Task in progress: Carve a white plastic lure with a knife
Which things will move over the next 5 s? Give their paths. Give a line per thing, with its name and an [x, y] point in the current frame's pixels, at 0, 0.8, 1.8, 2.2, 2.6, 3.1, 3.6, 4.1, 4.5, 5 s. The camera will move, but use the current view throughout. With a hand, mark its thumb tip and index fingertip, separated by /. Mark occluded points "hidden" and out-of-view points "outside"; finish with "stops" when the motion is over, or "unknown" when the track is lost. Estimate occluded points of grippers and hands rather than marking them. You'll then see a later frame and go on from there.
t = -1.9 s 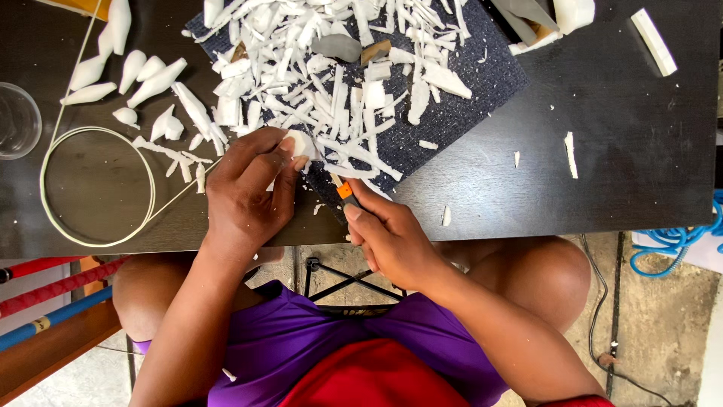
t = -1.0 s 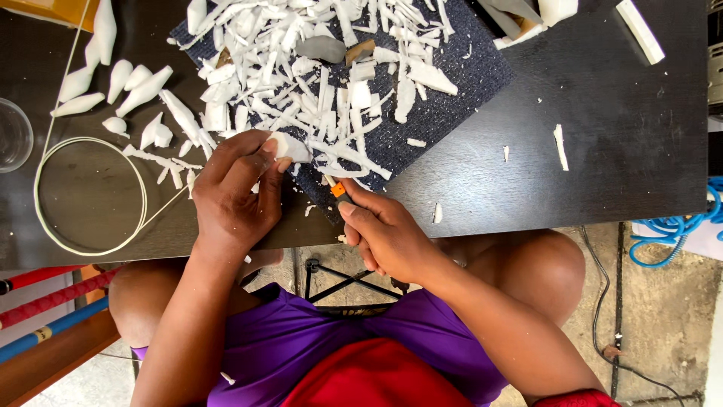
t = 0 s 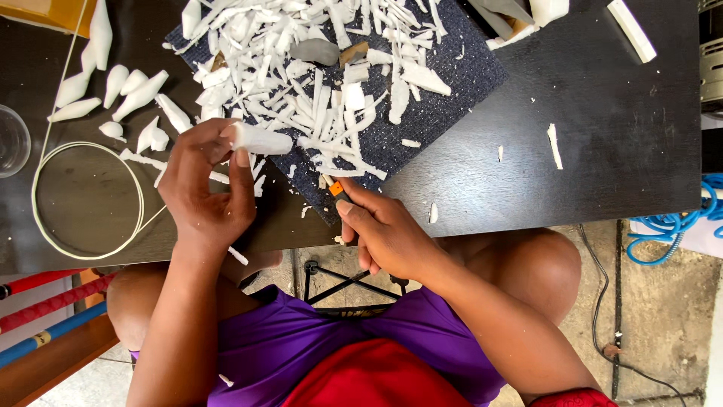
white plastic lure blank: [262, 140] [273, 147] [271, 147] [272, 155] [260, 150] [267, 155] [270, 158] [268, 158] [274, 151] [284, 143]
orange and black utility knife: [337, 190] [342, 184] [325, 200] [328, 198] [323, 204] [323, 209] [316, 213] [316, 202] [324, 198] [325, 201]
left hand: [240, 147]/[228, 151] [265, 155]/[253, 142] [266, 155]/[252, 144] [262, 158]/[249, 143] [247, 152]/[238, 143] [272, 164]/[242, 143] [276, 164]/[250, 159] [270, 165]/[247, 143] [276, 168]/[235, 151] [284, 164]/[253, 144]
right hand: [345, 206]/[336, 180] [353, 193]/[335, 168] [339, 220]/[325, 182] [340, 212]/[326, 178] [340, 214]/[314, 181] [334, 227]/[321, 186] [323, 236]/[311, 194] [328, 219]/[313, 179] [339, 217]/[323, 173] [338, 219]/[323, 174]

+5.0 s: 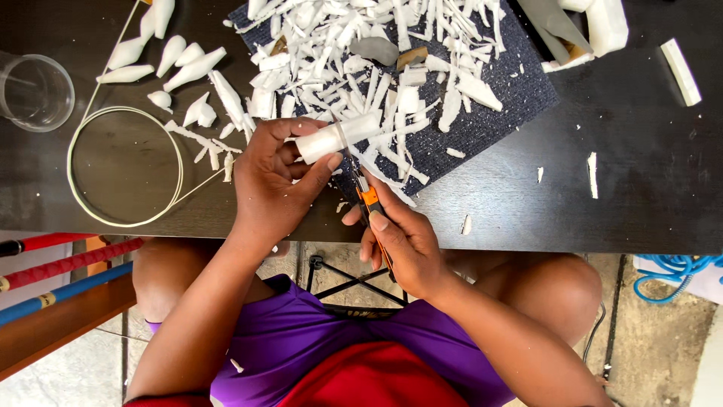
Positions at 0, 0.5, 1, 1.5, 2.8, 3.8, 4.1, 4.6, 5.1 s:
white plastic lure blank: [338, 136] [341, 127] [344, 118] [341, 122] [344, 121] [341, 123] [339, 124] [334, 121] [332, 118]
orange and black utility knife: [368, 198] [371, 191] [370, 183] [365, 189] [368, 186] [369, 189] stops
left hand: [335, 156]/[307, 132] [336, 149]/[311, 122] [339, 144]/[312, 113] [337, 147]/[310, 118] [339, 146]/[312, 116] [334, 149]/[310, 121] [331, 150]/[310, 125] [326, 139]/[307, 128] [317, 138]/[305, 128]
right hand: [380, 218]/[368, 171] [380, 211]/[373, 162] [372, 204]/[371, 154] [369, 212]/[368, 158] [371, 209]/[370, 158] [372, 212]/[370, 159] [372, 213]/[370, 160] [370, 213]/[366, 163] [369, 214]/[365, 163]

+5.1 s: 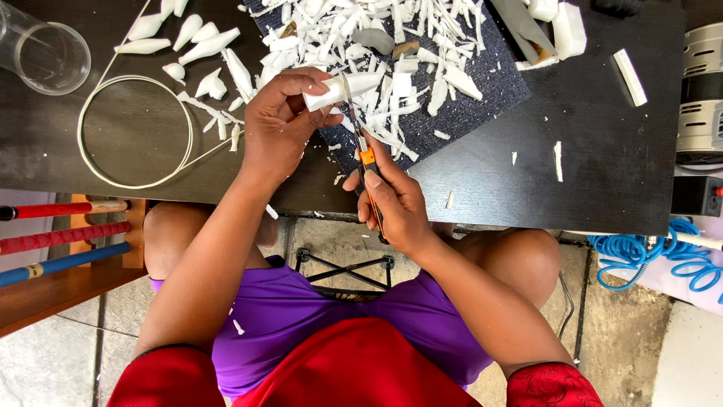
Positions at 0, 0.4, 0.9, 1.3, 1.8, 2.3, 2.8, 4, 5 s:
white plastic lure blank: [341, 89] [341, 88] [337, 84] [336, 80] [334, 81] [329, 82] [328, 85] [325, 117] [335, 122]
orange and black utility knife: [367, 157] [366, 157] [365, 159] [366, 160] [364, 159] [361, 163] [359, 168] [367, 200] [369, 181]
left hand: [326, 108]/[319, 95] [321, 109]/[319, 95] [326, 101]/[310, 83] [324, 102]/[314, 86] [323, 101]/[316, 98] [294, 103]/[315, 120] [303, 102]/[310, 140] [314, 164]/[314, 176] [326, 127]/[334, 127]
right hand: [371, 175]/[367, 133] [370, 176]/[366, 134] [368, 178]/[364, 136] [368, 177]/[364, 135] [368, 178]/[364, 134] [365, 181]/[361, 139] [363, 185]/[360, 142] [377, 216]/[354, 174] [379, 194]/[370, 162]

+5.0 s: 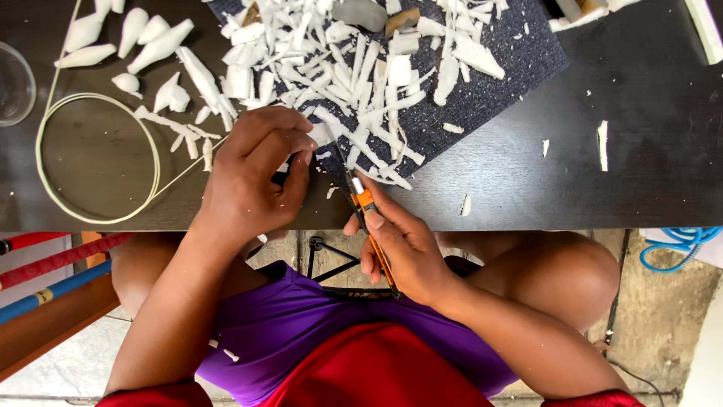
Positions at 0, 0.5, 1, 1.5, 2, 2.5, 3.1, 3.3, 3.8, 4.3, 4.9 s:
orange and black utility knife: [363, 200] [364, 199] [360, 204] [359, 203] [358, 203] [358, 202] [355, 196] [354, 191] [346, 175] [364, 191] [367, 196]
left hand: [299, 148]/[308, 148] [315, 144]/[303, 122] [316, 149]/[298, 130] [313, 150]/[283, 132] [314, 151]/[283, 137] [315, 153]/[285, 137] [316, 153]/[287, 139] [316, 153]/[289, 139] [312, 152]/[287, 136] [315, 149]/[292, 134] [312, 148]/[291, 130]
right hand: [375, 217]/[363, 174] [375, 217]/[361, 176] [369, 220]/[354, 179] [368, 217]/[351, 177] [365, 218]/[348, 180] [366, 217]/[348, 178] [360, 213]/[348, 174] [359, 209]/[345, 165] [350, 194]/[339, 148] [370, 209]/[358, 167] [371, 213]/[361, 170]

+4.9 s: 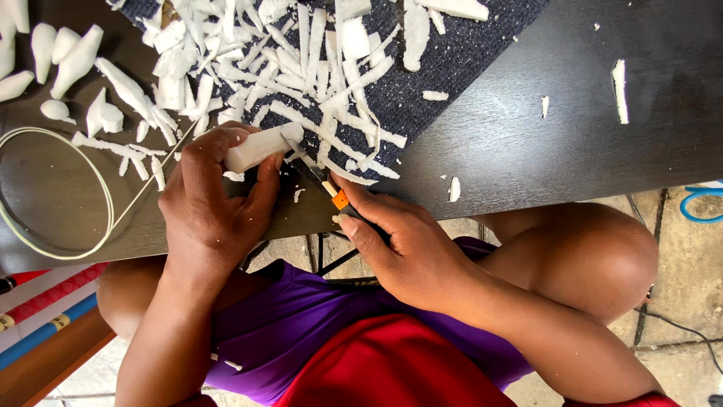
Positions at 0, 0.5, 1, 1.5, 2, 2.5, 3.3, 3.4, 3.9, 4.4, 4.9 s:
white plastic lure blank: [263, 146] [266, 147] [264, 145] [263, 143] [264, 144] [269, 138] stops
orange and black utility knife: [340, 200] [351, 210] [345, 215] [340, 213] [325, 190] [336, 185] [346, 190] [352, 195] [356, 191] [341, 205] [328, 187]
left hand: [269, 152]/[235, 139] [272, 157]/[239, 138] [270, 153]/[233, 135] [271, 155]/[231, 128] [274, 157]/[237, 134] [278, 148]/[239, 127] [277, 148]/[241, 127] [274, 150]/[239, 126] [281, 148]/[269, 134] [275, 141]/[257, 127] [279, 143]/[262, 134]
right hand: [346, 221]/[330, 169] [360, 231]/[335, 179] [356, 234]/[336, 186] [350, 232]/[330, 184] [333, 209]/[313, 159] [346, 205]/[327, 159] [356, 207]/[338, 163] [362, 210]/[347, 167] [365, 213]/[345, 166] [353, 227]/[328, 180] [338, 204]/[315, 154]

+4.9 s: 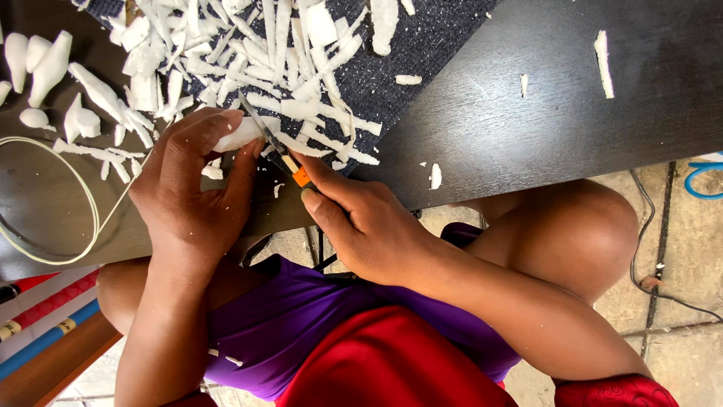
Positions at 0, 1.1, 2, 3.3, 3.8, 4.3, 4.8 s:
orange and black utility knife: [302, 177] [324, 184] [310, 198] [310, 192] [310, 183] [330, 194] [314, 198]
left hand: [251, 135]/[230, 127] [247, 132]/[221, 109] [243, 133]/[209, 123] [250, 141]/[239, 140] [248, 138]/[234, 137] [244, 142]/[226, 130] [247, 152]/[198, 130]
right hand: [311, 194]/[288, 145] [333, 199]/[314, 158] [320, 219]/[299, 169] [319, 210]/[297, 161] [321, 200]/[299, 159] [342, 208]/[319, 170] [325, 218]/[299, 165]

